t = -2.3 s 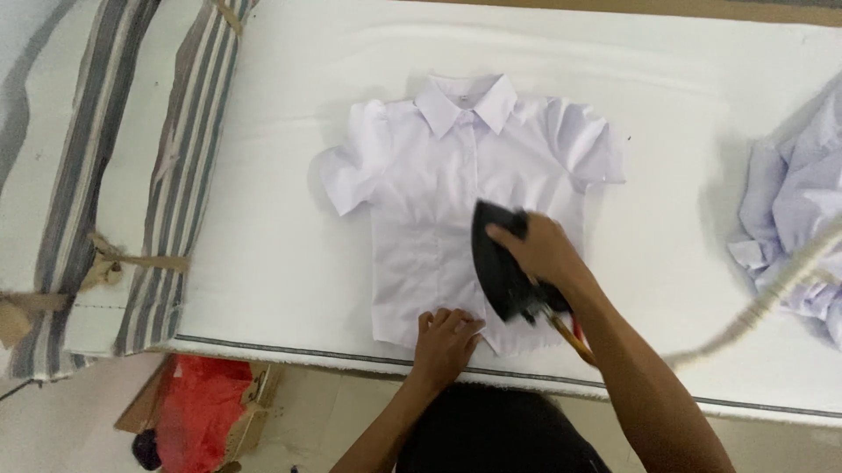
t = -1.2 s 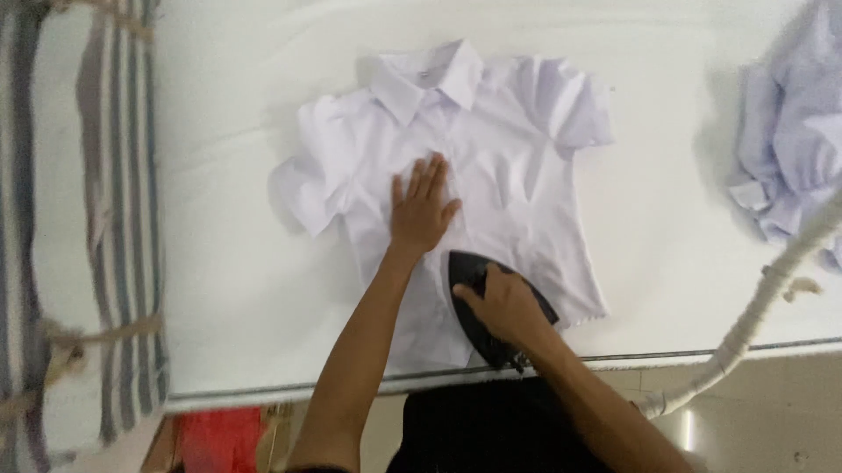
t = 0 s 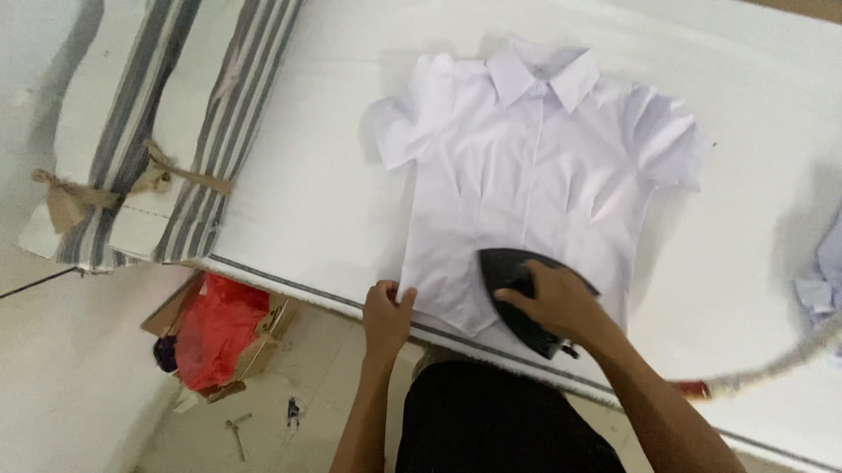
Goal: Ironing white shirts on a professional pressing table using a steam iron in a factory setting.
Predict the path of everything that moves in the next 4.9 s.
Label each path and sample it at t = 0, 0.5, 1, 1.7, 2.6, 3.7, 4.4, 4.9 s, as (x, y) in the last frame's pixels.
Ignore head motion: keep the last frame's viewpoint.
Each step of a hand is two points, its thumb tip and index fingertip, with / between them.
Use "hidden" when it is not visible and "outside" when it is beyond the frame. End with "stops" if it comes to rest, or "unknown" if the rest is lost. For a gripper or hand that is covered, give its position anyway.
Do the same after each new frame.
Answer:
black steam iron: (533, 300) (465, 311) (430, 297) (422, 260) (452, 298) (710, 272) (728, 258) (728, 258)
white short-sleeved shirt: (533, 194) (533, 194) (533, 194) (533, 194) (533, 194) (533, 194) (453, 316) (446, 331)
left hand: (414, 290)/(399, 290) (382, 291)/(378, 297) (410, 132)/(406, 126) (372, 273)/(361, 255) (490, 185)/(500, 153) (430, 254)/(408, 236) (347, 338)/(329, 323) (408, 266)/(402, 255)
right hand: (494, 294)/(523, 285) (417, 318)/(444, 296) (394, 298)/(412, 296) (384, 225)/(409, 225) (425, 276)/(444, 283) (729, 239)/(759, 244) (543, 384)/(547, 387) (513, 410)/(524, 404)

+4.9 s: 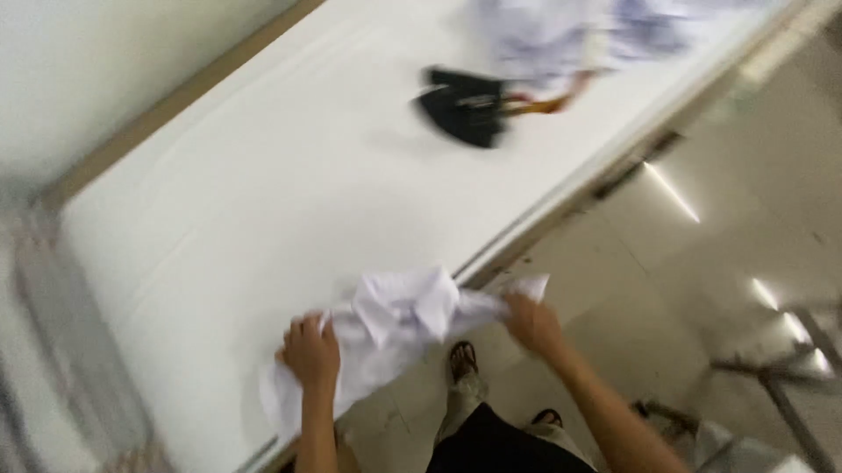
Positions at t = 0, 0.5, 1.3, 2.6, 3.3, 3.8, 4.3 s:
black steam iron: (463, 108) (463, 108) (463, 108) (398, 74) (338, 47) stops
white short-sleeved shirt: (401, 326) outside outside hidden hidden hidden hidden
white short-sleeved shirt: hidden hidden hidden hidden (483, 133) (390, 230) (422, 211)
left hand: (329, 323)/(319, 323) (763, 444)/(769, 437) (679, 447)/(701, 415) (413, 50)/(418, 32) (418, 173)/(421, 174) (312, 269)/(288, 279) (225, 293)/(193, 298)
right hand: (495, 313)/(499, 302) outside unknown

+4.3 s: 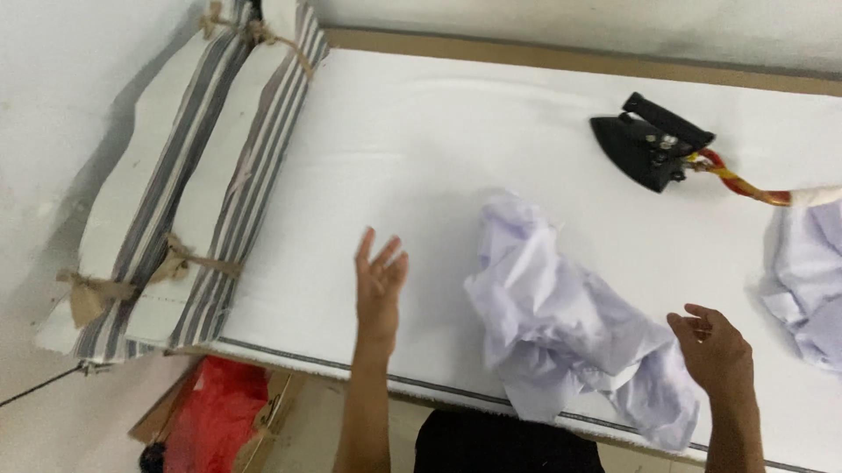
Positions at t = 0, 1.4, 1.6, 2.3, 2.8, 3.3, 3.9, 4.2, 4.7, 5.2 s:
white short-sleeved shirt: (572, 328) (567, 329) (565, 328) (570, 318) (568, 317) (568, 312) (545, 334) (494, 425) (462, 437) (464, 343)
left hand: (404, 262)/(373, 231) (485, 285)/(507, 290) (489, 309)/(490, 306) (503, 340)/(493, 328) (490, 334)/(484, 331) (459, 344)/(454, 354) (470, 376)/(476, 356) (336, 459)/(357, 463) (394, 316)/(372, 351) (451, 272)/(436, 280)
right hand: (666, 317)/(678, 305) (605, 325)/(582, 321) (582, 334)/(569, 319) (556, 335)/(582, 332) (567, 335)/(578, 309) (558, 363)/(560, 369) (491, 306)/(471, 306) (491, 350)/(495, 352) (612, 440)/(633, 430) (587, 354)/(590, 363)

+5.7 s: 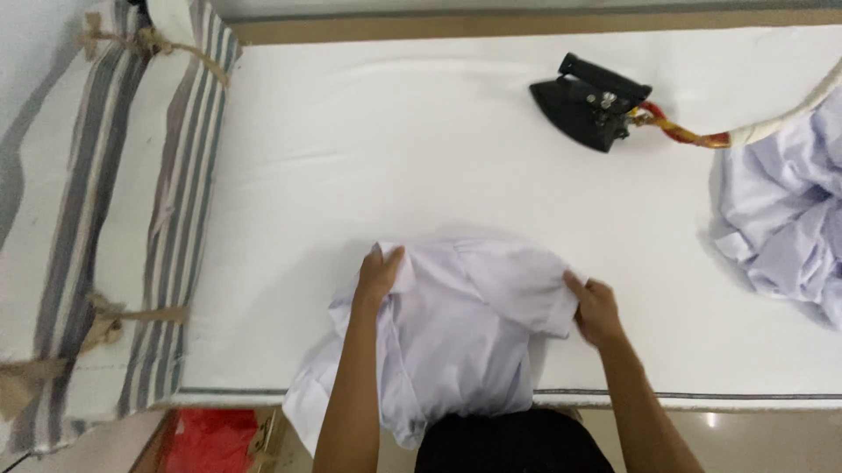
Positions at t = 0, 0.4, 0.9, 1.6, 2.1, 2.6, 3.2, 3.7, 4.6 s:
black steam iron: (588, 104) (588, 104) (588, 104) (588, 104) (588, 104) (585, 105) (566, 283) (499, 263) (543, 309)
left hand: (402, 241)/(395, 251) (398, 226)/(388, 237) (564, 275)/(572, 252) (573, 274)/(581, 250) (568, 313)/(567, 306) (569, 333)/(571, 320) (417, 247)/(387, 248) (398, 237)/(398, 247) (455, 227)/(441, 197)
right hand: (559, 276)/(558, 278) (549, 268)/(559, 259) (553, 309)/(559, 301) (560, 321)/(569, 336) (566, 251)/(566, 249) (574, 90)/(593, 64) (546, 279)/(584, 276) (471, 259)/(506, 250) (513, 309)/(542, 298)

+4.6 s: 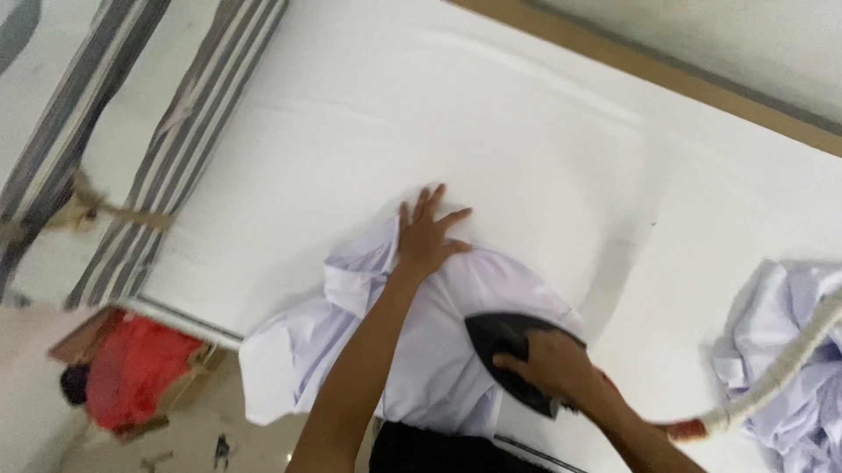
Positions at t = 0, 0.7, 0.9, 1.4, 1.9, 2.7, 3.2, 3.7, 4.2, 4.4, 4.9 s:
black steam iron: (524, 359) (618, 296) (633, 260) (653, 238) (653, 238) (653, 238) (653, 238) (653, 238) (596, 258) (544, 294) (446, 362)
white short-sleeved shirt: (414, 335) (414, 335) (430, 327) (459, 356) outside (573, 405) (578, 400) (583, 372) (571, 390) (557, 400) (555, 399)
left hand: (470, 243)/(468, 207) (318, 289)/(289, 280) (363, 308)/(359, 298) (479, 412)/(474, 393) outside (518, 298)/(511, 290) (533, 279)/(520, 285) (451, 315)/(438, 305) (443, 366)/(427, 338) (442, 372)/(409, 338) (425, 400)/(378, 364)
right hand: (496, 351)/(527, 349) (608, 275)/(632, 291) (624, 242)/(646, 243) (488, 368)/(491, 374) unknown

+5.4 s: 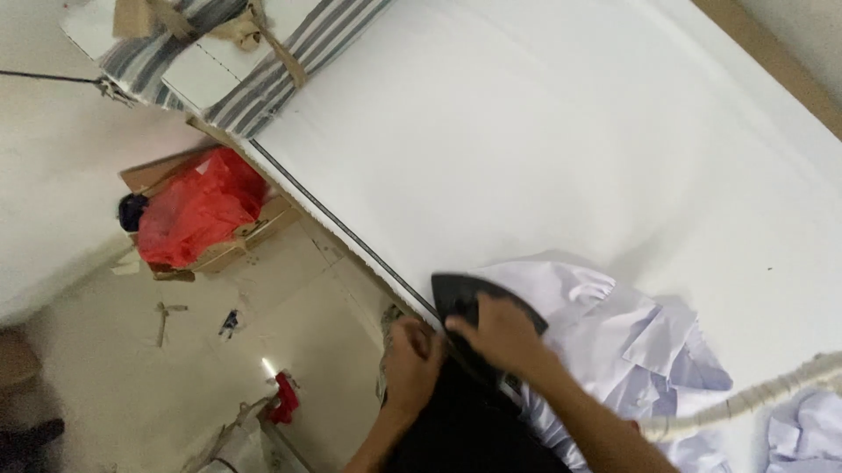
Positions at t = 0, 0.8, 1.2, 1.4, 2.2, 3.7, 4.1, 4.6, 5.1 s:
black steam iron: (487, 326) (582, 221) (567, 387) (593, 334) (710, 195) (693, 188) stops
white short-sleeved shirt: (618, 368) (618, 368) (641, 416) (661, 419) (653, 418) (526, 293) (522, 300) (521, 309) (525, 302)
left hand: (444, 337)/(425, 329) (497, 321)/(501, 310) (609, 291)/(600, 276) (622, 270)/(600, 265) (579, 290)/(562, 278) (418, 187)/(413, 169) (400, 272)/(387, 260) (380, 273)/(361, 273) (411, 247)/(404, 226)
right hand: (447, 315)/(478, 309) (587, 227)/(595, 240) (582, 362)/(593, 378) (609, 300)/(615, 324) (699, 220)/(722, 207) (637, 394)/(662, 411) (577, 423)/(576, 427) (574, 439)/(581, 457) (593, 405)/(612, 407)

